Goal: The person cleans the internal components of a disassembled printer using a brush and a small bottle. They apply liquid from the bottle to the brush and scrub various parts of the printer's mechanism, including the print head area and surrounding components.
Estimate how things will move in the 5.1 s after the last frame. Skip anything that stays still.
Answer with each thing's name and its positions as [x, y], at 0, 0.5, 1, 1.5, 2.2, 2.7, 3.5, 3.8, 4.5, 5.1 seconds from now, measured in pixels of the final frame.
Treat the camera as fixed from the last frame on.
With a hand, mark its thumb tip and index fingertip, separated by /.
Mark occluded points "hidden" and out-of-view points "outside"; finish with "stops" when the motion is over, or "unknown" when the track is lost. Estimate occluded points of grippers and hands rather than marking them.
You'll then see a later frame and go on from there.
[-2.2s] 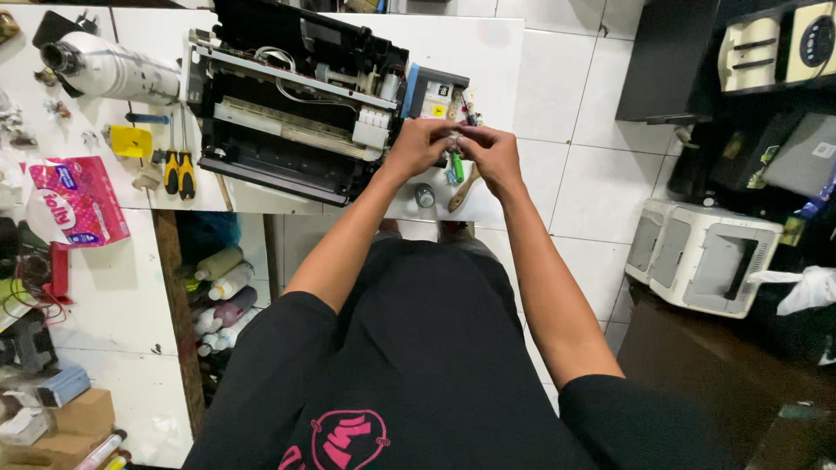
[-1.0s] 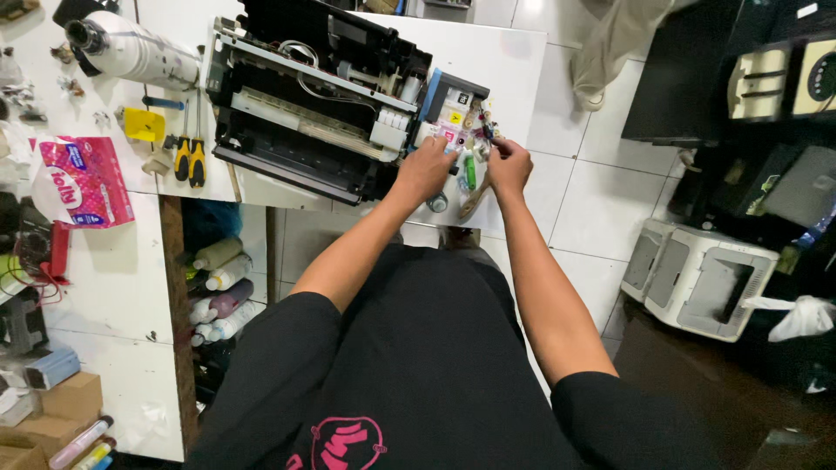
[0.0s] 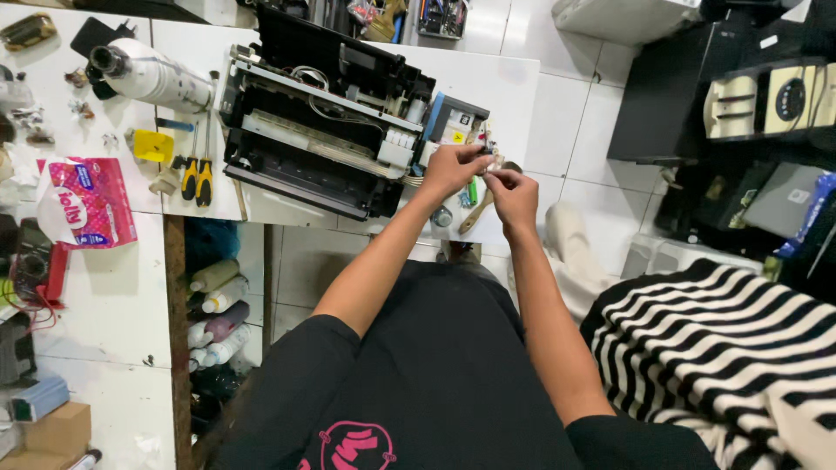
green-handled screwdriver: [472, 191] [468, 187] [499, 175] [540, 200] [540, 213] [509, 210] [469, 192] [473, 182] [485, 180] [513, 198]
small dark ink tank plug: [487, 151] [447, 136] [457, 159] [477, 181] [494, 192] [488, 201] hidden hidden hidden hidden
left hand: [490, 159]/[482, 147] [457, 146]/[447, 134] [460, 173]/[452, 150] [478, 195]/[480, 176] [497, 205]/[497, 187] [488, 220]/[503, 167] [433, 186]/[451, 159] [435, 185]/[453, 159] [444, 171]/[459, 160] [438, 177]/[456, 159]
right hand: [487, 175]/[488, 171] [464, 197]/[473, 189] [505, 186]/[504, 171] [546, 208]/[544, 192] [546, 217]/[544, 201] [506, 209]/[500, 200] [470, 193]/[468, 187] [475, 182]/[472, 178] [486, 183]/[484, 178] [511, 191]/[508, 187]

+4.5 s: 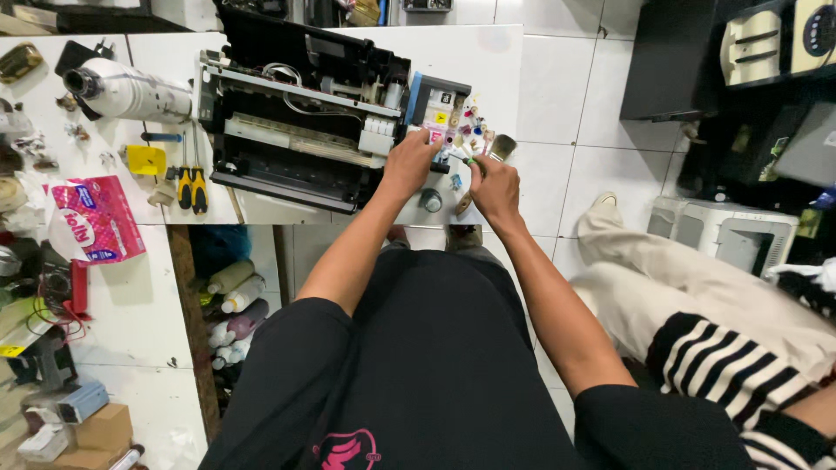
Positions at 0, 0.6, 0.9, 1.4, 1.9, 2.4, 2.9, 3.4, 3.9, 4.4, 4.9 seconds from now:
green-handled screwdriver: [472, 161] [502, 176] [482, 183] [498, 178] [521, 193] [493, 181] [481, 178] [465, 171] [469, 172] [498, 171] [444, 130]
left hand: [429, 155]/[443, 142] [424, 162]/[441, 141] [425, 162]/[442, 142] [443, 173]/[446, 155] [472, 163]/[474, 163] [429, 155]/[438, 148] [446, 168]/[449, 161] [428, 167]/[435, 161] [433, 156]/[434, 163] [441, 167]/[442, 154] [462, 136]/[456, 133]
right hand: [472, 164]/[471, 158] [500, 169]/[497, 165] [482, 181]/[481, 175] [504, 183]/[498, 181] [530, 202]/[523, 197] [499, 184]/[494, 180] [484, 177]/[482, 169] [471, 173]/[466, 167] [474, 176]/[472, 170] [500, 173]/[499, 166] [486, 151]/[486, 147]

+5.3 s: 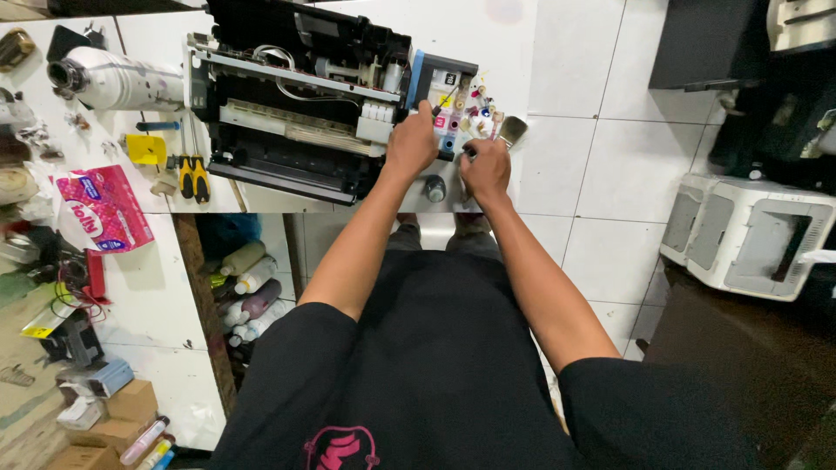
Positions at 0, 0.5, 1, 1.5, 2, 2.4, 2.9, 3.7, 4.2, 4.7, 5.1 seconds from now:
green-handled screwdriver: [438, 108] [436, 112] [438, 112] [438, 114] [437, 114] [436, 114] [437, 116] [439, 116] [475, 101] [494, 152] [476, 155]
left hand: [433, 136]/[427, 118] [424, 129]/[426, 119] [425, 131]/[428, 121] [424, 132]/[429, 121] [425, 128]/[428, 119] [422, 127]/[426, 121] [425, 132]/[429, 123] [429, 133]/[429, 124] [491, 91]/[493, 93] [438, 163]/[442, 127] [432, 160]/[443, 117]
right hand: [464, 156]/[465, 148] [445, 142]/[447, 136] [464, 123]/[467, 120] [460, 129]/[463, 125] [463, 152]/[466, 147] [456, 147]/[458, 142] [456, 148]/[457, 144] [466, 152]/[461, 140] [477, 123]/[485, 110] [499, 162]/[495, 153] [482, 158]/[479, 151]

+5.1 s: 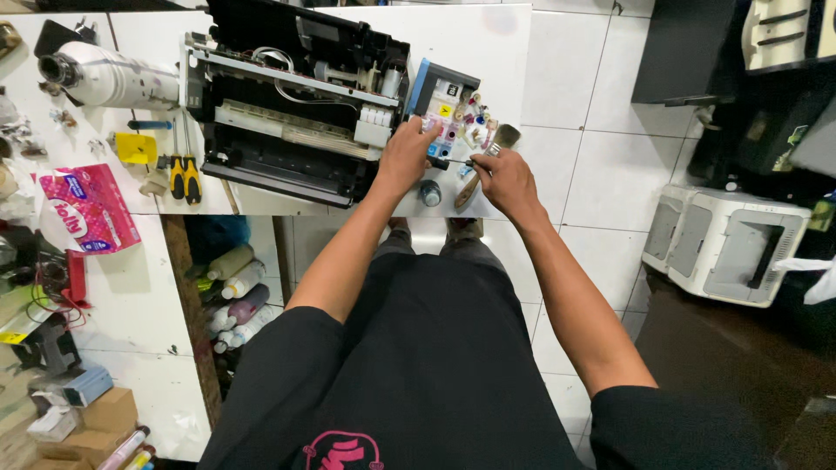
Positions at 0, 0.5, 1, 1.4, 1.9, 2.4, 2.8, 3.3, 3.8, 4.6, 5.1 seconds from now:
green-handled screwdriver: [470, 163] [463, 164] [485, 163] [482, 158] [478, 147] [493, 160] [505, 183] [500, 190] [499, 168] [486, 165] [486, 167]
small dark ink bottle: [428, 193] [428, 193] [428, 193] [428, 193] [428, 193] [428, 193] [431, 197] [480, 190] [483, 171] [474, 163] [474, 165]
left hand: [427, 167]/[439, 125] [427, 168]/[439, 125] [426, 167]/[438, 124] [427, 168]/[438, 126] [425, 168]/[438, 126] [401, 190]/[413, 165] [436, 211]/[437, 183] [477, 192]/[462, 176] [443, 186]/[434, 170] stops
right hand: [476, 166]/[474, 159] [464, 168]/[467, 167] [488, 171]/[490, 167] [454, 161]/[466, 161] [455, 152]/[461, 159] [482, 158]/[491, 153] [504, 186]/[496, 194] [470, 202]/[489, 189] [490, 182]/[494, 164] stops

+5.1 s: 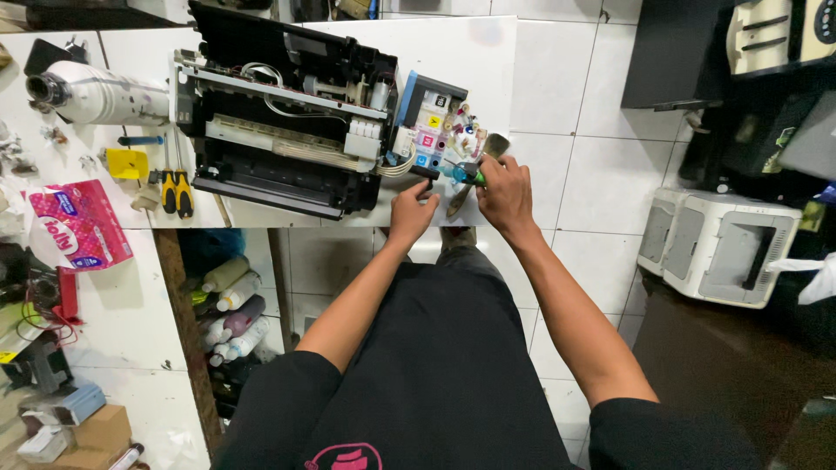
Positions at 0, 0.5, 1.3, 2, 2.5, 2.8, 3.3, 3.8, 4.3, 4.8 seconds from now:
green-handled screwdriver: [478, 176] [475, 177] [492, 192] [476, 168] [445, 164] [457, 164] [475, 160] [462, 161] [454, 162] [461, 171]
small dark ink bottle: [466, 174] [463, 173] [413, 196] [413, 189] stops
left hand: [437, 194]/[428, 179] [438, 194]/[428, 180] [425, 206]/[415, 182] [415, 217]/[403, 181] [408, 221]/[388, 190] [395, 215]/[378, 188] [396, 183]/[388, 164] [385, 180]/[378, 164] [425, 156]/[428, 147] [428, 163]/[423, 150]
right hand: [482, 187]/[484, 173] [480, 185]/[481, 174] [480, 182]/[485, 193] [469, 169]/[473, 162] [439, 166]/[441, 164] [449, 169]/[448, 166] [462, 167]/[472, 159] [459, 169]/[463, 168] [440, 168]/[442, 166] [469, 161]/[463, 170]

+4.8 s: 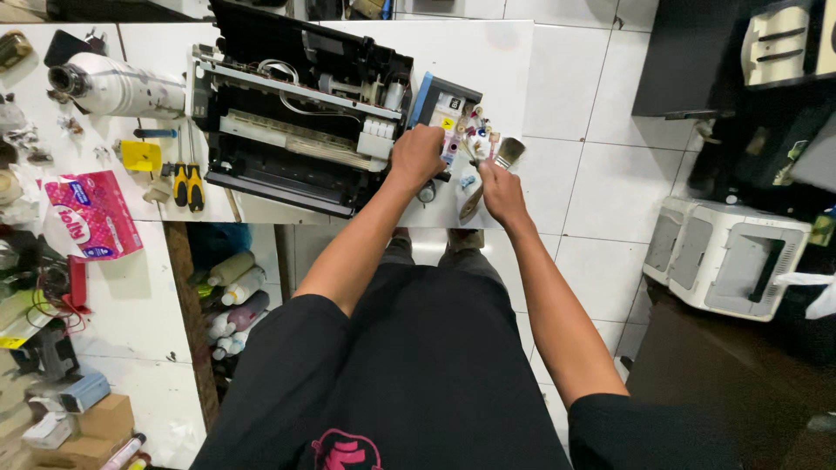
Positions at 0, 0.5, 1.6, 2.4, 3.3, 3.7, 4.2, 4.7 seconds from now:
green-handled screwdriver: [473, 175] [482, 186] hidden [460, 164] [474, 147] [475, 149] [460, 172] [490, 167]
left hand: [440, 165]/[435, 153] [440, 163]/[436, 152] [433, 144]/[440, 140] stops
right hand: [482, 166]/[475, 174] [470, 183]/[463, 176] [454, 168]/[451, 166] [464, 165]/[460, 161] [448, 166]/[464, 155] [452, 165]/[459, 164] [463, 177]/[458, 171] [488, 173]/[486, 166]

